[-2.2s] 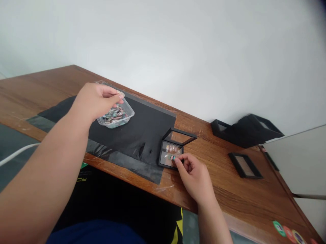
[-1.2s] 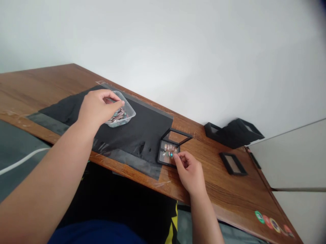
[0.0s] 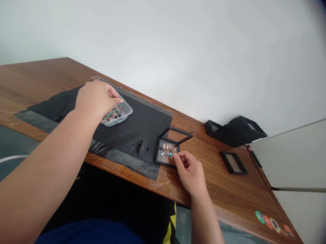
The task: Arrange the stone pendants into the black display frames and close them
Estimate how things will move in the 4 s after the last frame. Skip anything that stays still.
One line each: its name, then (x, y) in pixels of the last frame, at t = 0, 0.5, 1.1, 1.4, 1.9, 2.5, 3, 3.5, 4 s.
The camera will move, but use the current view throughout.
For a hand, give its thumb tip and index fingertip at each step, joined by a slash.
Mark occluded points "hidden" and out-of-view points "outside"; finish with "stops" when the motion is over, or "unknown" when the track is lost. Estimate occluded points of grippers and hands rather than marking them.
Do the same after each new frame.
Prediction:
small grey stone pendant: hidden hidden (175, 152) (176, 155) (177, 156) (176, 158) (176, 160) stops
left hand: (122, 100)/(117, 101) (132, 96)/(127, 98) (178, 153)/(173, 148) (178, 156)/(178, 152) (176, 158)/(181, 151) (175, 160)/(179, 151) (177, 164)/(181, 154) (179, 166)/(180, 161) (175, 162)/(179, 164)
right hand: (174, 154)/(175, 161) (173, 155)/(173, 161) (173, 157)/(173, 165) (175, 160)/(176, 168) (176, 165)/(181, 156) (174, 163)/(177, 155) (175, 165)/(176, 158) (176, 165)/(177, 157) (175, 165)/(174, 157)

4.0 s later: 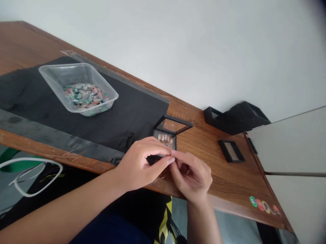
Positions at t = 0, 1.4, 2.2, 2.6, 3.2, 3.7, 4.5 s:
small grey stone pendant: (173, 155) (171, 149) stops
left hand: (172, 157)/(176, 159) (160, 144)/(139, 157) (156, 143)/(139, 158) (157, 144)/(141, 159) (159, 148)/(143, 164) (161, 151)/(152, 163) (161, 149)/(151, 161)
right hand: (172, 160)/(170, 152) (169, 151)/(172, 147) (168, 152)/(167, 147) (167, 152)/(167, 150) (174, 148)/(174, 156) (173, 148)/(174, 155) (172, 149)/(171, 150)

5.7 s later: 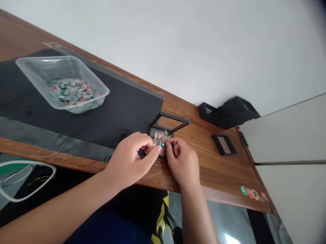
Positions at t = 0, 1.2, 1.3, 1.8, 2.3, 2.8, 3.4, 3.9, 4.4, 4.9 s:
small grey stone pendant: (167, 142) (163, 149) (163, 149) (164, 147) (164, 148) (164, 147) (163, 148) (162, 149) (164, 147) (164, 147)
left hand: (156, 146)/(146, 157) (153, 143)/(149, 147) stops
right hand: (168, 144)/(167, 146) (164, 152)/(161, 153) (164, 152)/(162, 154) (165, 148)/(169, 156) (168, 152)/(162, 146) (165, 149)/(166, 150) (170, 149)/(168, 150) (163, 152)/(161, 146) (165, 150)/(165, 145) (171, 146)/(168, 145)

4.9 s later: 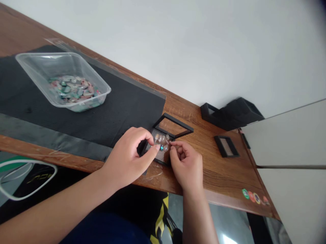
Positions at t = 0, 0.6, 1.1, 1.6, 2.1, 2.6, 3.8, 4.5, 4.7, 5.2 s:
left hand: (154, 146)/(151, 147) (155, 146)/(153, 147) (154, 146)/(152, 148) (154, 147)/(152, 149) (155, 147)/(153, 149) (145, 136)/(142, 138) (153, 145)/(152, 144) stops
right hand: (172, 147)/(169, 145) (169, 148)/(165, 146) (170, 146)/(167, 138) (171, 144)/(170, 141) (170, 143)/(168, 142) (170, 144)/(166, 139) (172, 140)/(171, 144) (170, 144)/(169, 145) (169, 143)/(169, 146) (169, 144)/(167, 143)

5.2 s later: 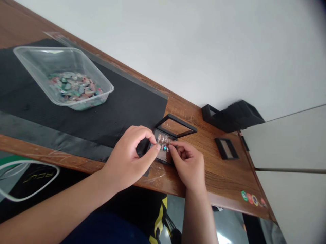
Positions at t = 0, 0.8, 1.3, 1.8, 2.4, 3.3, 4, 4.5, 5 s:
right hand: (171, 146)/(169, 145) (171, 146)/(170, 146) (170, 147)/(171, 142) (169, 148)/(167, 141) (168, 145)/(168, 141) (168, 150)/(166, 143) (166, 148)/(163, 143) (167, 148)/(165, 145) (167, 149)/(165, 147)

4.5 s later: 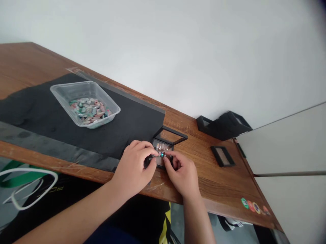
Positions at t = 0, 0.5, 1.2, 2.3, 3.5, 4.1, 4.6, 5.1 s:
left hand: (153, 156)/(158, 157) (157, 157)/(159, 156) (157, 159)/(161, 147) (151, 153)/(155, 155) (155, 157)/(155, 155) (151, 156)/(153, 156) (153, 154)/(152, 155) (155, 155)/(159, 148)

